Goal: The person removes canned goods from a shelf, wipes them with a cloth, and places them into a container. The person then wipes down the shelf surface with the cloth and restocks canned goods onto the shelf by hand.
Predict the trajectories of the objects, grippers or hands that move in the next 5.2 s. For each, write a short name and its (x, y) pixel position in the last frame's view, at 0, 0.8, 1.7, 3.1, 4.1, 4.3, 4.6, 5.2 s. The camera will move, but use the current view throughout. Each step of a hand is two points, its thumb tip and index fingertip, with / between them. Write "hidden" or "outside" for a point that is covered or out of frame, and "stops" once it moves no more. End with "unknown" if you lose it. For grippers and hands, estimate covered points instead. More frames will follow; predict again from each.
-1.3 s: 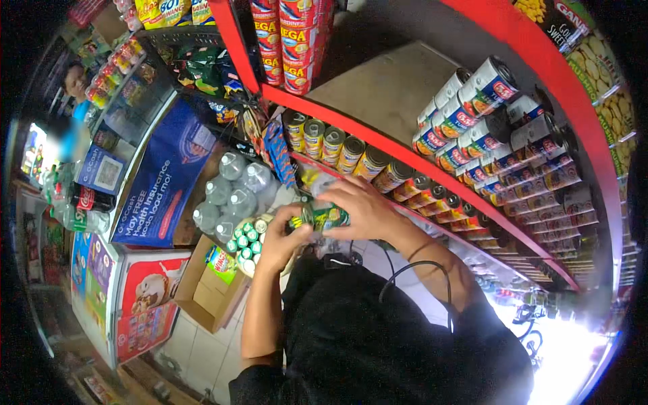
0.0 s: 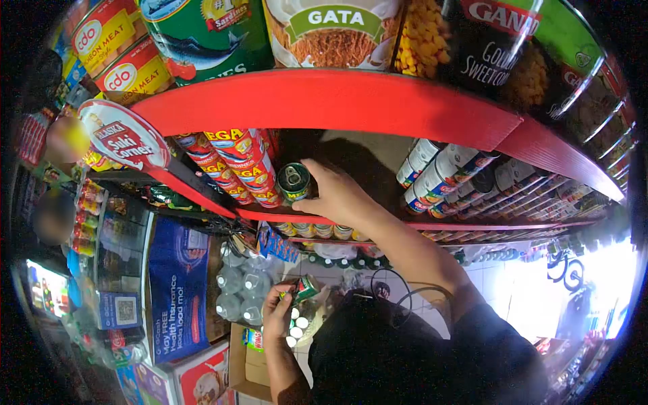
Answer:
green Mega sardine can: (305, 290) (309, 281) (316, 298) (297, 263) (335, 191) (343, 178) (315, 169) (315, 165)
left hand: (290, 295)/(290, 288) (310, 299)/(278, 259) (316, 315)/(292, 283) (294, 273)/(261, 242) (276, 294)/(283, 275) (274, 300)/(281, 281) (274, 305)/(280, 289) (278, 307)/(284, 292)
right hand: (298, 207)/(302, 163) (301, 211)/(297, 158) (310, 196)/(314, 133) (319, 289)/(302, 231) (358, 188)/(325, 164) (340, 176)/(325, 158) (302, 185)/(301, 132) (311, 176)/(315, 125)

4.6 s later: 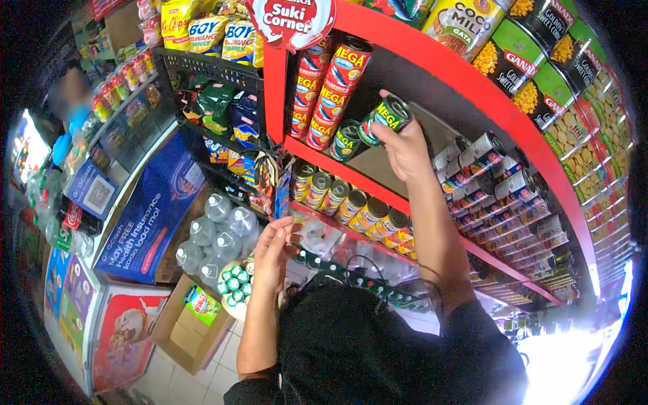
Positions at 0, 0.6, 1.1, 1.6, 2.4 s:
green Mega sardine can: (384, 120) (383, 120) (378, 145) (366, 114) (360, 115)
left hand: (282, 229)/(290, 219) (284, 232)/(292, 225) (364, 195)/(350, 161) (340, 227)/(334, 209) (317, 239)/(313, 227)
right hand: (374, 123)/(382, 94) (381, 122)/(392, 96) (368, 130)/(380, 115) (356, 123)/(379, 95) (352, 133)/(362, 109)

